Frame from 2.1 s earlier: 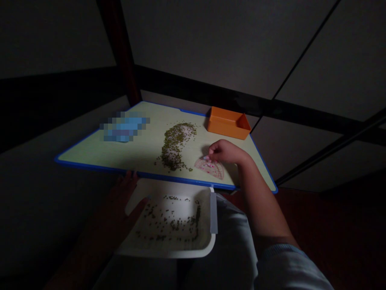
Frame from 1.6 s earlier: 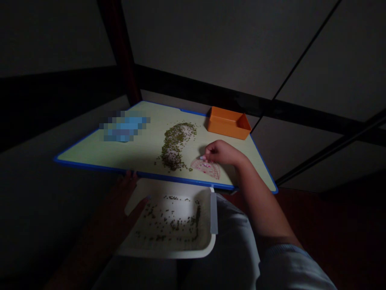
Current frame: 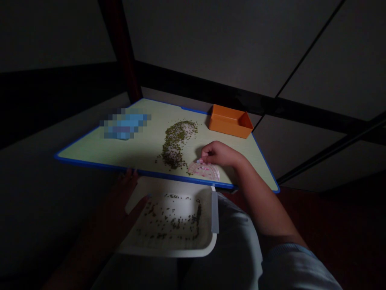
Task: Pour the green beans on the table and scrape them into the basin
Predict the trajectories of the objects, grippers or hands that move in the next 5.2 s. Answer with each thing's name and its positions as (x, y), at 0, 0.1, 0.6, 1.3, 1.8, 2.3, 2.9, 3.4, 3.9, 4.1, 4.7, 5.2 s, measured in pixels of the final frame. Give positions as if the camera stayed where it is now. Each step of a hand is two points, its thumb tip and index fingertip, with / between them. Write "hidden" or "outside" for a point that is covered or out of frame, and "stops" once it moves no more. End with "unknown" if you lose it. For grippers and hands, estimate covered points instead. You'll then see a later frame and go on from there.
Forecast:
pink transparent plastic protractor: (204, 170) (202, 171) (200, 172) (209, 164) (216, 157) (216, 158) (208, 158) (218, 150) (192, 163) (178, 167) (195, 164) (208, 149)
right hand: (199, 162)/(206, 165) (198, 163)/(204, 165) (196, 164)/(203, 167) (208, 155)/(210, 159) (217, 149)/(219, 152) (216, 149)/(219, 153) (206, 149)/(210, 152) (219, 142)/(221, 143) (190, 151)/(195, 156) (172, 155)/(178, 158) (193, 154)/(196, 155) (209, 140)/(211, 143)

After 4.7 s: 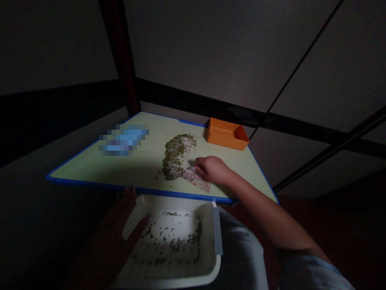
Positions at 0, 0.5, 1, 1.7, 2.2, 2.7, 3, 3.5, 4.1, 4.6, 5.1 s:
pink transparent plastic protractor: (197, 179) (209, 163) (199, 167) (220, 173) (220, 179) (216, 188) (218, 190) (221, 178) (220, 182) (220, 185) (220, 181)
right hand: (194, 169)/(197, 169) (210, 155)/(211, 157) (199, 159)/(200, 159) (218, 164)/(223, 169) (219, 170)/(222, 174) (212, 178)/(219, 182) (212, 182)/(219, 184) (218, 167)/(225, 172) (216, 172)/(222, 177) (214, 177)/(221, 181) (218, 171)/(222, 176)

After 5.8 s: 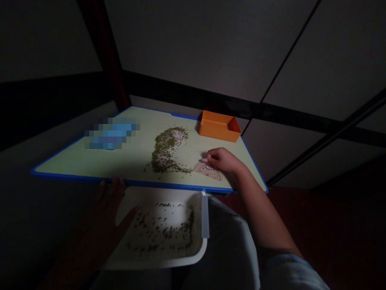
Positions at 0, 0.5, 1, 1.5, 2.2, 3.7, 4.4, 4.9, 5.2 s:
pink transparent plastic protractor: (207, 170) (205, 169) (207, 174) (208, 169) (206, 180) (209, 173) (207, 175) (205, 175) (210, 171)
right hand: (206, 161)/(211, 165) (202, 161)/(209, 165) (202, 165)/(209, 169) (206, 159)/(213, 164) (200, 172)/(207, 175) (206, 162)/(212, 167) (204, 165)/(211, 169) (202, 165)/(209, 170) (207, 162)/(213, 167)

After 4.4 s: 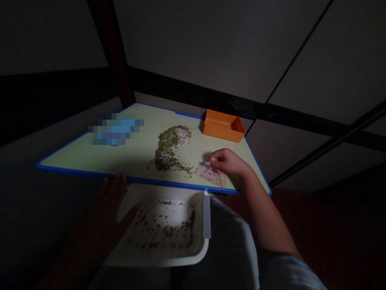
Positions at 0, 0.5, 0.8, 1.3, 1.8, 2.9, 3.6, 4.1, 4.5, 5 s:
pink transparent plastic protractor: (210, 175) (209, 174) (213, 171) (209, 172) (209, 173) (204, 178) (202, 175) (198, 178) (204, 174) (209, 167)
right hand: (207, 165)/(214, 169) (206, 164)/(212, 170) (211, 161)/(216, 167) (207, 162)/(213, 167) (206, 163)/(213, 168) (199, 169)/(207, 173) (198, 165)/(207, 171) (193, 169)/(201, 172) (199, 164)/(208, 169) (207, 157)/(214, 163)

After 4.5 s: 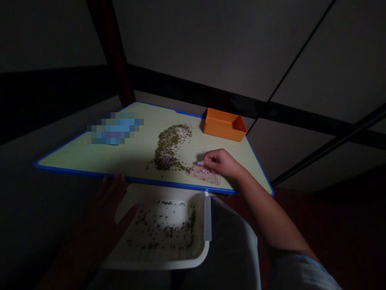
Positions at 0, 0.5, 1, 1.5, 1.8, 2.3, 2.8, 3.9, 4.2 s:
pink transparent plastic protractor: (204, 174) (210, 167) (211, 167) (206, 168) (210, 172) (214, 178) (211, 176) (206, 172) (208, 178)
right hand: (200, 164)/(208, 169) (208, 157)/(215, 163) (209, 158)/(215, 162) (202, 159)/(207, 164) (205, 163)/(211, 168) (208, 170)/(215, 172) (207, 167)/(213, 171) (203, 163)/(211, 168) (202, 167)/(210, 171)

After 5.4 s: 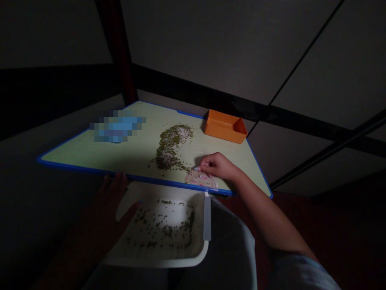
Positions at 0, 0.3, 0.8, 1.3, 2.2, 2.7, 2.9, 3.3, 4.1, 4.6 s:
pink transparent plastic protractor: (201, 179) (202, 179) (208, 170) (213, 167) (215, 168) (213, 168) (213, 171) (213, 170) (212, 174) (209, 173)
right hand: (196, 171)/(204, 173) (195, 172)/(204, 174) (207, 160)/(213, 165) (211, 156)/(217, 161) (212, 159)/(219, 164) (211, 158)/(217, 163) (210, 162)/(216, 167) (211, 160)/(217, 165) (208, 164)/(215, 169) (206, 164)/(213, 169)

